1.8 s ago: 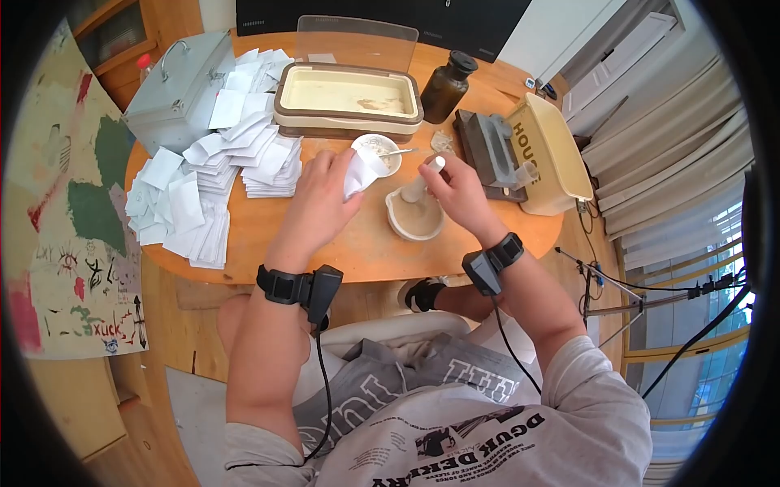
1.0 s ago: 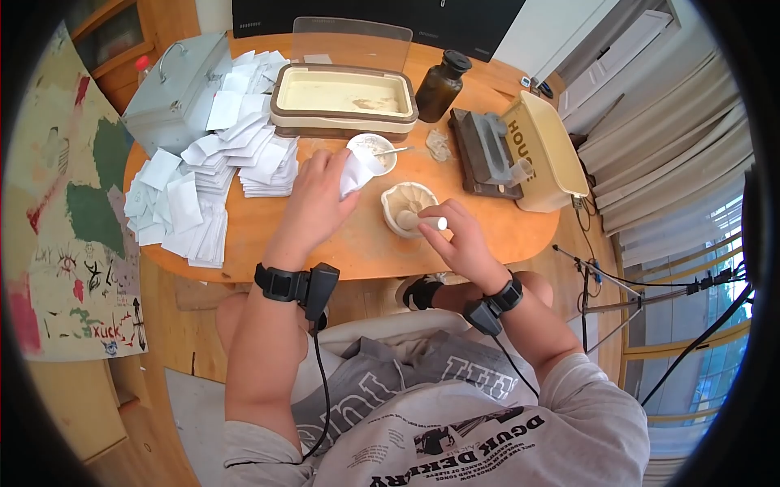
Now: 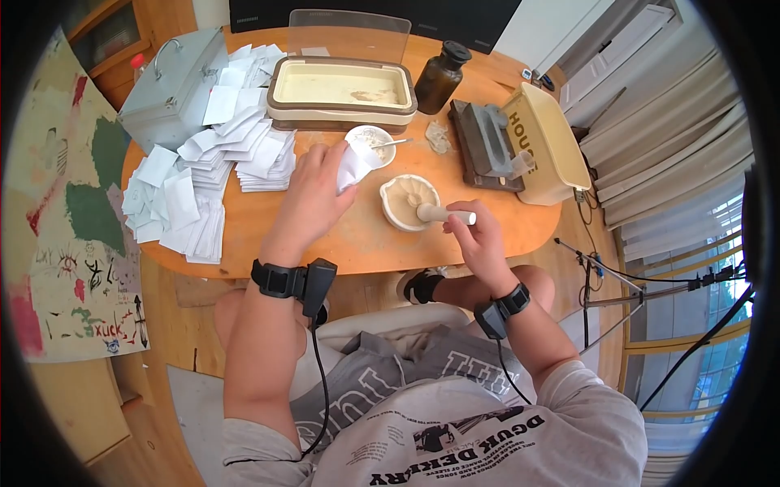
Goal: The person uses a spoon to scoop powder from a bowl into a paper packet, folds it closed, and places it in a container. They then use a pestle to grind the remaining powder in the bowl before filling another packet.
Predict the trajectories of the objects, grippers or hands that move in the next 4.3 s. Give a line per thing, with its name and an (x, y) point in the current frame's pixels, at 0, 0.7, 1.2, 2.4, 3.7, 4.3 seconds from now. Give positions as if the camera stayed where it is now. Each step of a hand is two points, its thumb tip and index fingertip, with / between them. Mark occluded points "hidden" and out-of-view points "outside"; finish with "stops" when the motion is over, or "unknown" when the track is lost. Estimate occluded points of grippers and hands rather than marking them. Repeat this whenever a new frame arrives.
white pestle: (445, 215) (446, 185) (422, 170) (435, 190) (435, 189) (425, 194)
right hand: (451, 217)/(448, 210) (454, 175)/(450, 180) (423, 160)/(426, 165) (431, 187)/(433, 184) (435, 186)/(437, 184) (425, 188)/(428, 188)

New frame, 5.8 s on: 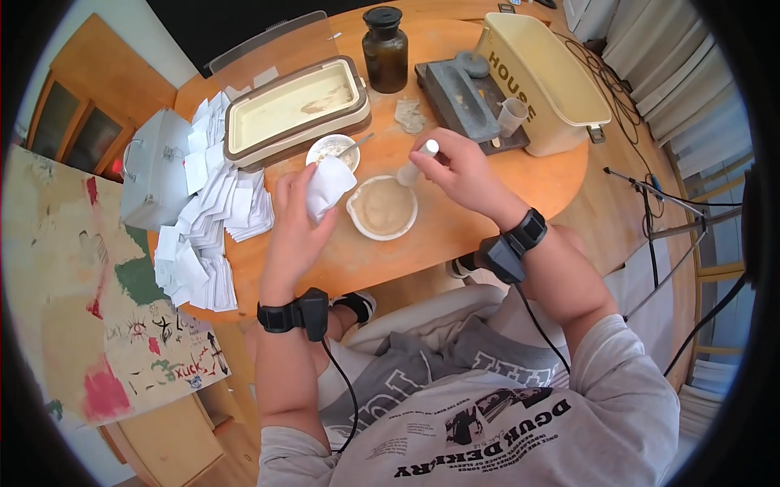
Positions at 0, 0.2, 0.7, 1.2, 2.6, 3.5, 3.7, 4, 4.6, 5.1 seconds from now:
white pestle: (418, 163) (411, 169) (409, 185) (422, 188) (376, 217) (368, 206) (370, 210) (375, 186) (383, 181) (393, 176)
right hand: (412, 160)/(416, 157) (407, 165)/(411, 164) (407, 180)/(411, 175) (412, 194)/(414, 187) (370, 225)/(373, 210) (363, 215)/(365, 203) (366, 217)/(369, 203) (368, 190)/(372, 179) (379, 180)/(382, 175) (390, 169)/(394, 167)

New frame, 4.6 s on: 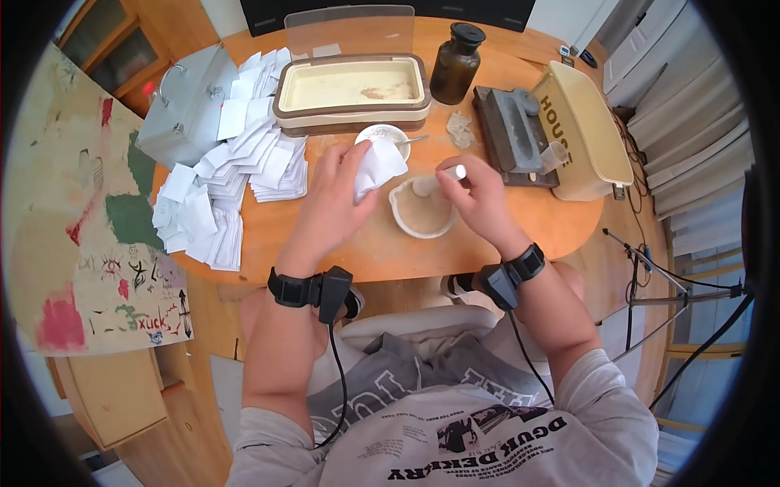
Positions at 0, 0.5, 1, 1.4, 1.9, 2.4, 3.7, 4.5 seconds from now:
white pestle: (440, 180) (449, 178) (469, 176) (447, 186) (431, 195) (445, 214) (450, 205) (462, 184)
right hand: (438, 178)/(439, 175) (450, 172)/(451, 171) (467, 171)/(467, 172) (449, 181)/(451, 179) (427, 197)/(430, 189) (442, 219)/(444, 211) (445, 203)/(448, 197) (460, 183)/(462, 178)

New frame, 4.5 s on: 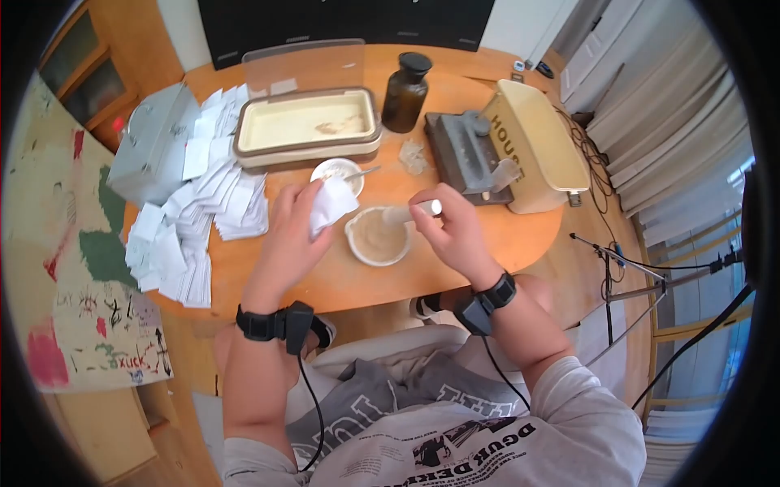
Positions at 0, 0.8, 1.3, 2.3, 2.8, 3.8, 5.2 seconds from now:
white paper packet: (331, 205) (313, 204) (309, 204) (310, 210) (316, 210) (344, 222) (344, 217)
white pestle: (412, 212) (474, 150) stops
small metal spoon: (360, 174) (360, 174) (360, 174) (337, 172) (385, 188) (398, 222) (414, 211)
left hand: (325, 229)/(317, 182) (309, 226)/(298, 183) (301, 231)/(292, 183) (305, 235)/(294, 193) (313, 235)/(299, 192) (335, 243)/(335, 200) (343, 240)/(339, 190)
right hand: (408, 211)/(411, 206) (477, 165)/(483, 152) (382, 170)/(389, 162) (335, 166)/(339, 169) (406, 176)/(397, 183) (417, 202)/(407, 213) (436, 207)/(431, 205)

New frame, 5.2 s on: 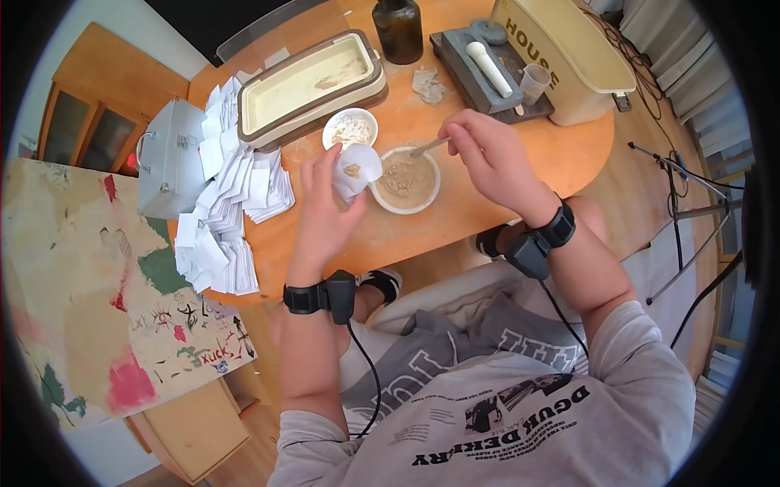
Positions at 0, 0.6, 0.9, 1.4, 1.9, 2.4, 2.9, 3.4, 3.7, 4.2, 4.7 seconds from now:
white paper packet: (355, 172) (363, 177) (363, 179) (374, 181) (346, 167) (359, 176) (366, 180) (360, 181) (335, 172) (351, 171) (357, 180)
small metal spoon: (428, 146) (422, 157) (417, 164) (394, 158) (422, 155) (417, 160) (410, 144) (409, 156) (418, 148) (416, 167) (425, 143)
left hand: (361, 196)/(340, 145) (364, 199)/(347, 151) (362, 203)/(349, 156) (371, 204)/(360, 155) (357, 191)/(333, 144) (359, 199)/(337, 146) (363, 201)/(347, 151) (363, 201)/(348, 154) (350, 191)/(330, 154) (360, 191)/(331, 151) (366, 201)/(342, 164)
right hand: (448, 137)/(444, 136) (435, 132)/(427, 147) (442, 125)/(431, 139) (424, 135)/(414, 144) (434, 143)/(432, 144) (437, 129)/(428, 143) (438, 115)/(427, 128) (432, 146)/(426, 149) (440, 139)/(436, 139) (430, 138)/(424, 154) (451, 112)/(441, 126)

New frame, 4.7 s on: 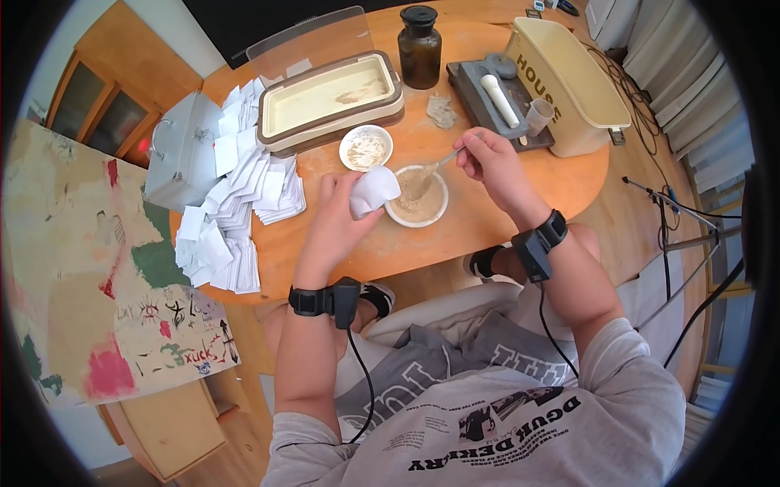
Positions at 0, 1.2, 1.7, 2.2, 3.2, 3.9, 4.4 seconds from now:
white paper packet: (373, 191) (366, 186) (377, 189) (344, 173) (370, 190) (353, 185) (339, 178)
small metal spoon: (439, 163) (428, 183) (432, 159) (431, 174) (433, 160) (431, 179) (433, 182)
left hand: (379, 212)/(360, 174) (374, 204)/(351, 170) (382, 210)/(361, 176) (365, 193)/(338, 169) (379, 210)/(355, 179) (373, 195)/(343, 166) (373, 186)/(343, 166)
right hand: (465, 137)/(455, 149) (448, 155)/(439, 167) (462, 131)/(450, 143) (449, 165)/(445, 163) (461, 131)/(451, 143) (446, 171)/(442, 170) (451, 159)/(453, 151)

